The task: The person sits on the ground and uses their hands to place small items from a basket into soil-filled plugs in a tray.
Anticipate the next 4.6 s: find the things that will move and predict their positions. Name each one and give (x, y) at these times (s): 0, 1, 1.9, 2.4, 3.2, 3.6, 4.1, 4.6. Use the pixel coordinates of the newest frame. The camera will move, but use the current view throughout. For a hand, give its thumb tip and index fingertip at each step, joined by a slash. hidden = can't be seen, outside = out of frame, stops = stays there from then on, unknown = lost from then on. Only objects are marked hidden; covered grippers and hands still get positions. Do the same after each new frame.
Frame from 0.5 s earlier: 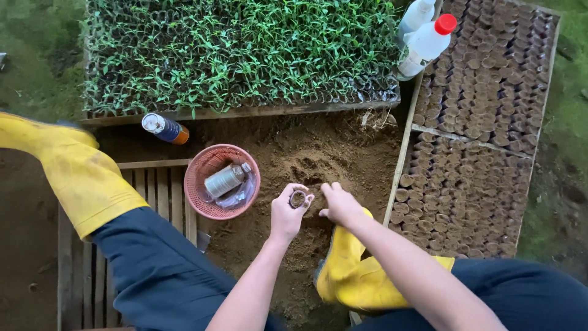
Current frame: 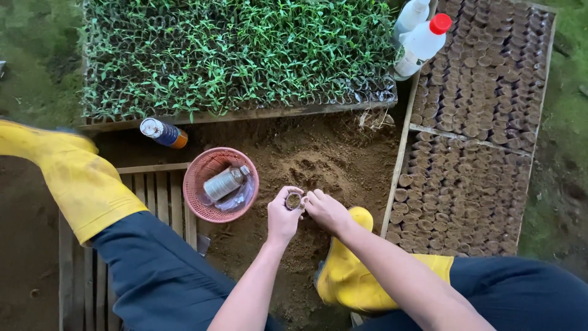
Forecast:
small soil-filled plastic seedling bag: (293, 200) (309, 203) (310, 202) (312, 202) (311, 200) (308, 200) stops
left hand: (306, 197)/(302, 193) (321, 206)/(320, 190) (322, 208)/(322, 191) (323, 207)/(323, 189) (321, 208)/(319, 190) (320, 206)/(319, 189) (321, 207)/(320, 191) (315, 205)/(314, 192)
right hand: (308, 208)/(308, 203) (321, 203)/(313, 201) (318, 202)/(319, 204) (312, 201)/(314, 185) (310, 200)/(310, 182) (309, 201)/(307, 181) (306, 204)/(306, 180) (300, 195)/(304, 182)

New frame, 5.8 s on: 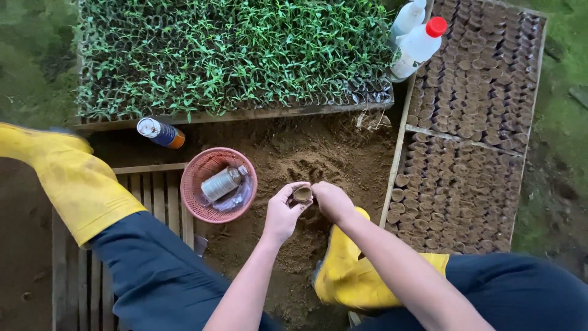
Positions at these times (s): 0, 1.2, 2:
left hand: (312, 201)/(307, 183) (319, 207)/(319, 188) (319, 209)/(319, 191)
right hand: (315, 196)/(315, 197) (319, 196)/(311, 195) (306, 199)/(308, 180)

